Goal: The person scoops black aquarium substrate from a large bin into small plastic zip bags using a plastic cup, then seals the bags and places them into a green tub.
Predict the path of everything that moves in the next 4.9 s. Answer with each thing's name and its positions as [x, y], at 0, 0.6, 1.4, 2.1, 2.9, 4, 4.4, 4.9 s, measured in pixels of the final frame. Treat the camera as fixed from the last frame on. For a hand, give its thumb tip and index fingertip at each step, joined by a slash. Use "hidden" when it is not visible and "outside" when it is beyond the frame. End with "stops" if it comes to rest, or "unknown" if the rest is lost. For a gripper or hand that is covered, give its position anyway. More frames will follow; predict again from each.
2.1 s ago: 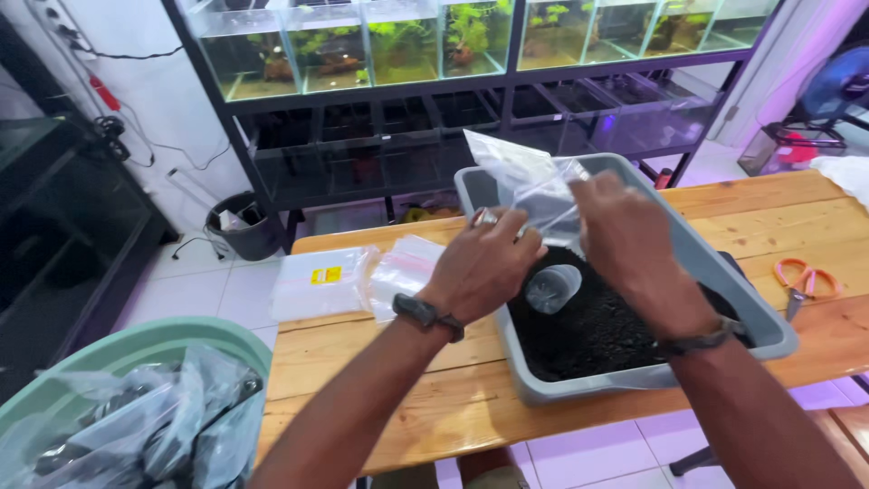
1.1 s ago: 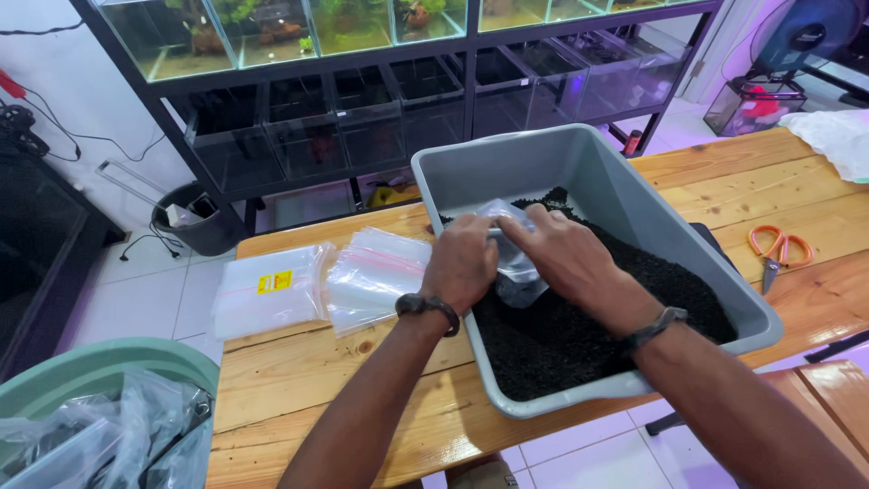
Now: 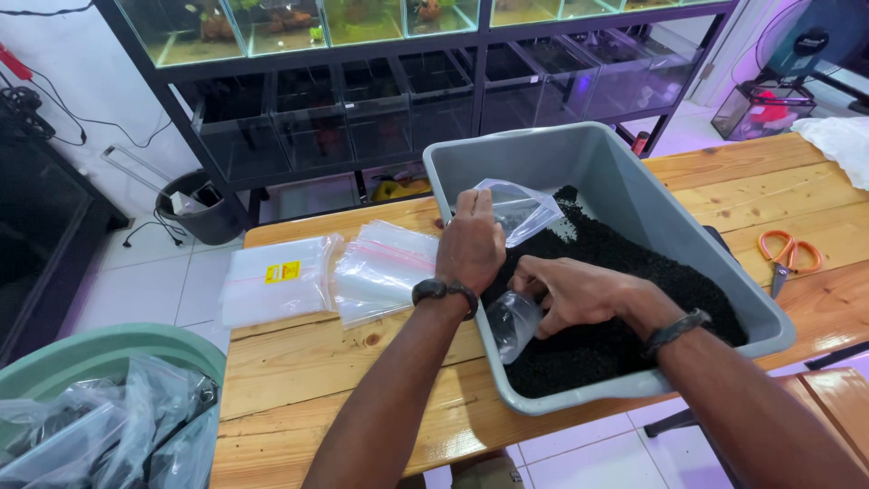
clear plastic cup: [513, 323] [526, 314] [642, 277] [624, 328] [593, 238] [576, 221] [657, 265] [633, 306]
left hand: [494, 227]/[488, 189] [498, 227]/[492, 190] [496, 230]/[492, 192] [493, 229]/[493, 194] [500, 231]/[500, 197] [499, 236]/[501, 213] [499, 236]/[502, 222] [500, 238]/[503, 222]
right hand: [540, 336]/[523, 299] [550, 339]/[517, 292] [645, 304]/[628, 256] [644, 339]/[596, 309] [585, 270]/[602, 212] [604, 247]/[583, 188] [693, 266]/[647, 245] [651, 322]/[613, 296]

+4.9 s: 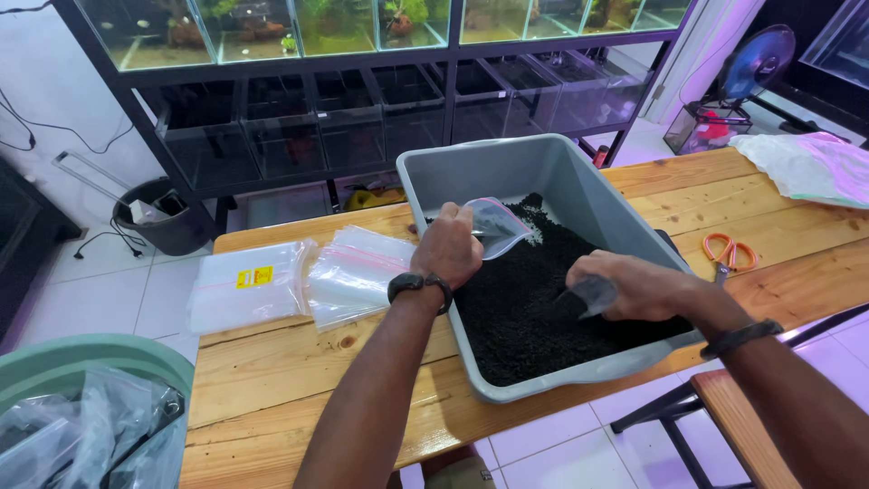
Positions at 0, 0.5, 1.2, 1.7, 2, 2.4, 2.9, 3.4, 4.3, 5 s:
clear plastic cup: [589, 296] [602, 243] [511, 198] [573, 261] [572, 311] [550, 323] [574, 241] [507, 209] [589, 269] [564, 286]
right hand: [608, 314]/[574, 291] [602, 283]/[595, 223] [495, 222]/[513, 173] [603, 279]/[567, 238] [600, 321]/[564, 296] [571, 339]/[537, 312] [568, 274]/[578, 221] [484, 224]/[522, 194] [617, 285]/[579, 248] [569, 317]/[551, 270]

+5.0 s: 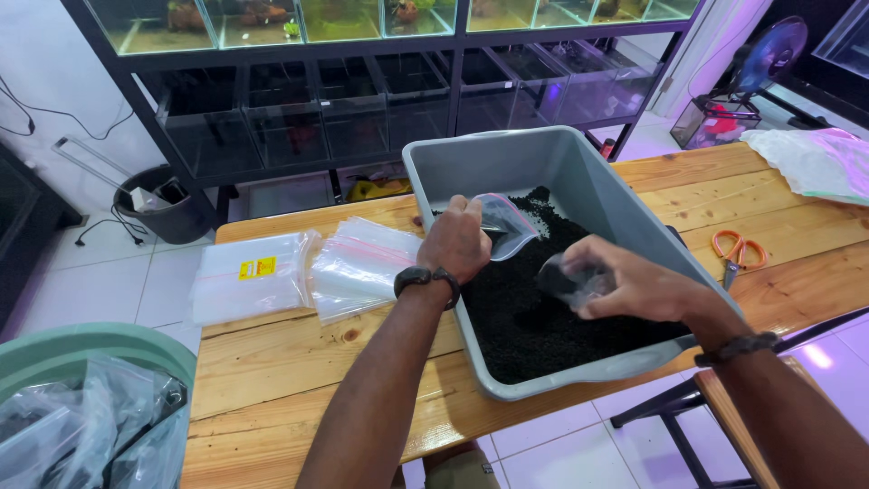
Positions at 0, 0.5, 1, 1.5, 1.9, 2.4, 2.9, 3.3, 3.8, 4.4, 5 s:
clear plastic cup: [573, 281] [554, 227] [515, 209] [517, 194] [558, 243] [530, 329] [569, 273] [536, 230] [511, 199] [574, 274] [535, 300]
right hand: [578, 312]/[560, 264] [551, 263]/[567, 214] [499, 212]/[543, 209] [492, 195]/[544, 188] [566, 275]/[568, 223] [555, 343]/[516, 320] [573, 311]/[551, 251] [521, 245]/[543, 213] [483, 205]/[529, 191] [602, 294]/[569, 255] [553, 324]/[529, 289]

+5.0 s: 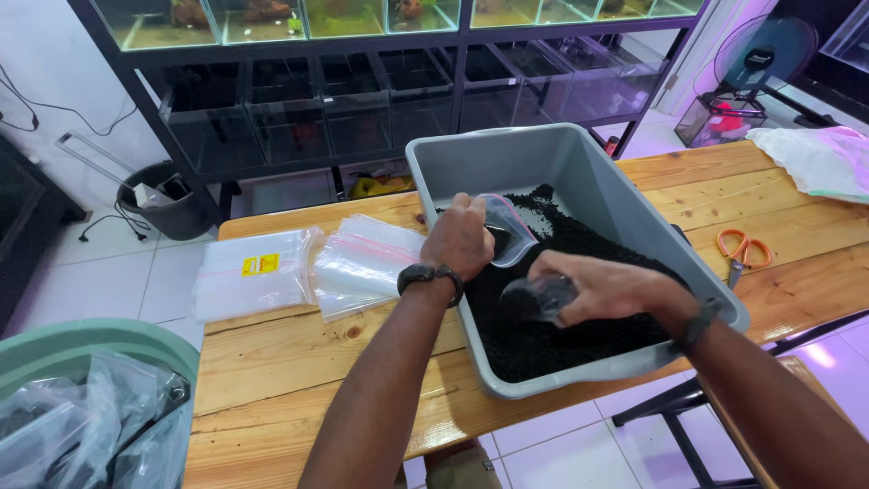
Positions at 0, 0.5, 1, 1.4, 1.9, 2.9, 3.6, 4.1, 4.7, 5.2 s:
clear plastic cup: [539, 299] [565, 234] [515, 199] [552, 219] [534, 316] [554, 237] [530, 195] [555, 294] [527, 313] [564, 232]
right hand: [557, 323]/[533, 287] [571, 265]/[579, 211] [487, 205]/[532, 193] [536, 248]/[559, 197] [555, 334]/[524, 312] [556, 264]/[564, 218] [503, 199]/[548, 184] [581, 318]/[546, 277] [552, 342]/[524, 305] [570, 264]/[576, 213]

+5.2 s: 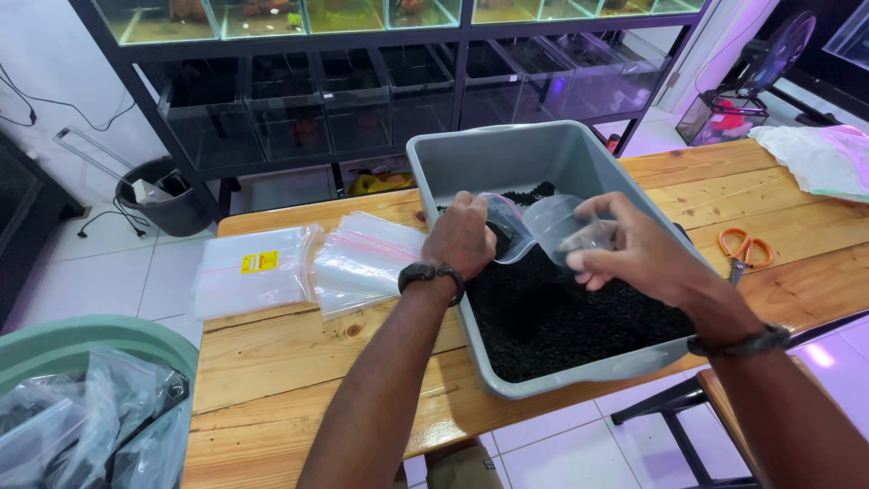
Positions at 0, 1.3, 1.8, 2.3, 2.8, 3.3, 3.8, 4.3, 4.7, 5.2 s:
clear plastic zip bag: [506, 228] [505, 229] [513, 201] [528, 232] [525, 176] [461, 209] [329, 344] [327, 393] [324, 407] [329, 402]
clear plastic cup: [568, 231] [546, 309] stops
left hand: [482, 228]/[484, 211] [478, 221]/[486, 210] [484, 172]/[497, 174] [502, 187]/[503, 193] [481, 90]/[491, 117] [414, 149]/[409, 154] [271, 308]/[283, 309] [286, 378]/[263, 320] [271, 389]/[287, 393] [284, 387]/[288, 384]
right hand: [573, 263]/[579, 212] [515, 242]/[528, 235] [568, 173]/[553, 165] [604, 164]/[592, 176] [644, 84]/[616, 93] [561, 122]/[540, 133] [429, 268]/[414, 269] [390, 366]/[384, 302] [357, 383]/[374, 382] [379, 356]/[382, 352]

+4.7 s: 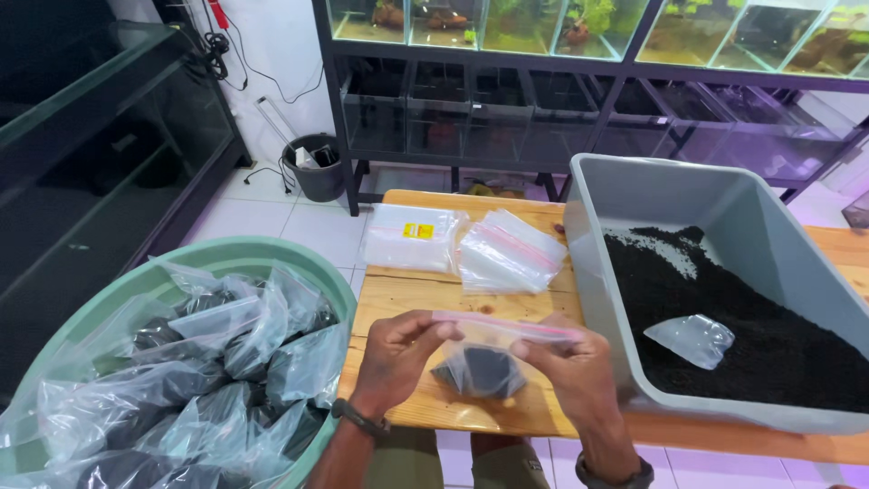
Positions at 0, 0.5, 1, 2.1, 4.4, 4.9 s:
clear plastic zip bag: [483, 356] [483, 355] [486, 354] [487, 355] [194, 323] [198, 402]
left hand: [451, 326]/[458, 334] [458, 328]/[459, 327] [482, 326]/[478, 317] [416, 299]/[407, 289] [162, 319]/[156, 312] [163, 417]/[168, 408]
right hand: [512, 346]/[526, 350] [529, 332]/[530, 330] [525, 335]/[536, 317] [522, 327]/[522, 328] unknown

